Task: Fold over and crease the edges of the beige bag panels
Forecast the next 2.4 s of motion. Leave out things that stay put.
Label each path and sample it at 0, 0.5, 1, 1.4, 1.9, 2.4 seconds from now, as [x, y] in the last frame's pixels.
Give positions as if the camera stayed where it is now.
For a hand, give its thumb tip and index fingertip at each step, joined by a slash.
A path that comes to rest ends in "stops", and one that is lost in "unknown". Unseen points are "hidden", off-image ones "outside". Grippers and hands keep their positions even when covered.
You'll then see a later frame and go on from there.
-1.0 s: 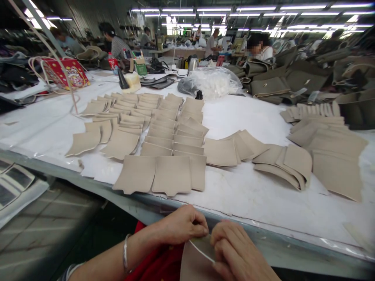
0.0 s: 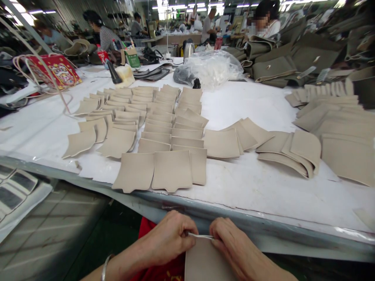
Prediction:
beige bag panel: [206, 261] [208, 262] [213, 266] [219, 269] [221, 267] [229, 272]
left hand: [188, 242]/[196, 248] [197, 242]/[200, 246] [210, 243]/[209, 250] [215, 245]/[214, 255] [211, 242]/[211, 251] [222, 249]/[222, 257]
right hand: [216, 236]/[215, 247] [218, 237]/[217, 248] [221, 238]/[219, 250] [222, 248]/[223, 252] [235, 244]/[239, 254] [236, 248]/[242, 258]

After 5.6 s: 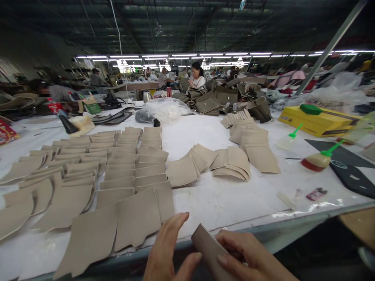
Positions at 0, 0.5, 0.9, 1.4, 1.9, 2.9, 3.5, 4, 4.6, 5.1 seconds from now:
beige bag panel: [212, 254] [201, 262] [193, 277] [192, 280] [191, 266] [188, 277] outside outside outside outside
left hand: [200, 254]/[196, 228] [191, 269]/[186, 261] [189, 280]/[181, 277] [187, 275]/[185, 278] [190, 257]/[189, 256] [188, 246]/[180, 252] [182, 274]/[179, 279] [180, 278]/[180, 278] [167, 264]/[172, 260] [181, 263]/[183, 257]
right hand: [216, 255]/[213, 261] [210, 263]/[201, 250] [203, 272]/[194, 268] [199, 268]/[192, 264] [194, 254]/[201, 265] [183, 254]/[194, 266] [183, 278]/outside [191, 277]/outside [190, 254]/[174, 262] [191, 270]/[202, 278]

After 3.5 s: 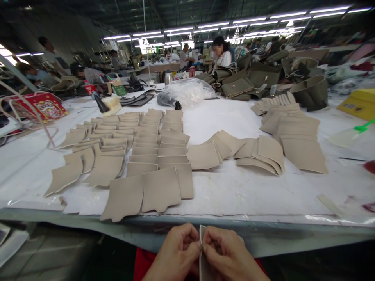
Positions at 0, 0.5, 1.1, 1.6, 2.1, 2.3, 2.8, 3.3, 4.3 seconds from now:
beige bag panel: [205, 256] [217, 255] [199, 257] [193, 259] [200, 262] [200, 262] [202, 261] [203, 261] [212, 259]
left hand: [201, 244]/[198, 247] [199, 247]/[199, 246] [192, 233]/[197, 231] [204, 236]/[205, 231] [196, 239]/[198, 247] [198, 239]/[198, 245] [205, 248]/[206, 251] [199, 266]/[202, 262] [200, 252]/[209, 257]
right hand: [201, 247]/[210, 256] [208, 248]/[212, 256] [213, 230]/[197, 233] [214, 244]/[225, 253] [215, 235]/[218, 247] [216, 237]/[214, 250] [220, 237]/[229, 250] [221, 254]/[233, 271] [220, 254]/[218, 254]

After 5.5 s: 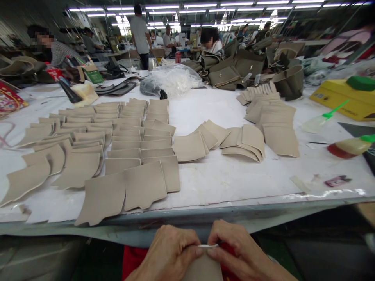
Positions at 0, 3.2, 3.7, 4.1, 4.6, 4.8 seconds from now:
beige bag panel: [203, 265] [219, 235] [228, 236] [252, 253] [225, 223] [219, 226]
right hand: [210, 246]/[215, 256] [231, 220]/[222, 219] [229, 215]/[223, 215] [235, 229]/[231, 227] [234, 240]/[227, 218] [228, 236]/[229, 228]

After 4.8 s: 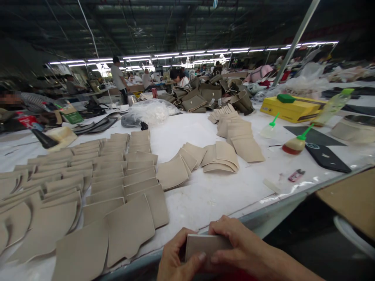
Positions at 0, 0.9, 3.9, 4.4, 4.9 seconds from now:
beige bag panel: [206, 252] [203, 264] [229, 168] [259, 149] [264, 156]
stack of beige bag panels: [220, 157] [220, 157] [221, 168] [254, 152] [255, 156]
left hand: [205, 253]/[198, 249] [198, 250]/[196, 252] unknown
right hand: [217, 261]/[216, 251] [211, 258]/[208, 255] [210, 154]/[218, 154] [244, 137]/[248, 134] [259, 150]/[262, 139]

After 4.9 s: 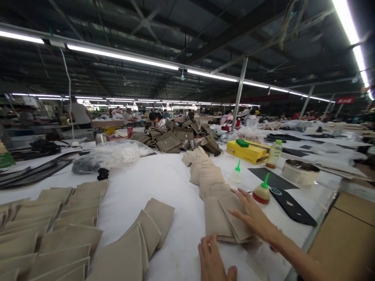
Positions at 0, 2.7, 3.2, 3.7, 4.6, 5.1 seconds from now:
beige bag panel: [237, 217] hidden hidden hidden outside outside
stack of beige bag panels: [227, 220] outside stops
beige bag panel: [117, 258] [141, 241] outside hidden hidden hidden
right hand: [230, 209]/[231, 192] [144, 233]/[146, 243] unknown

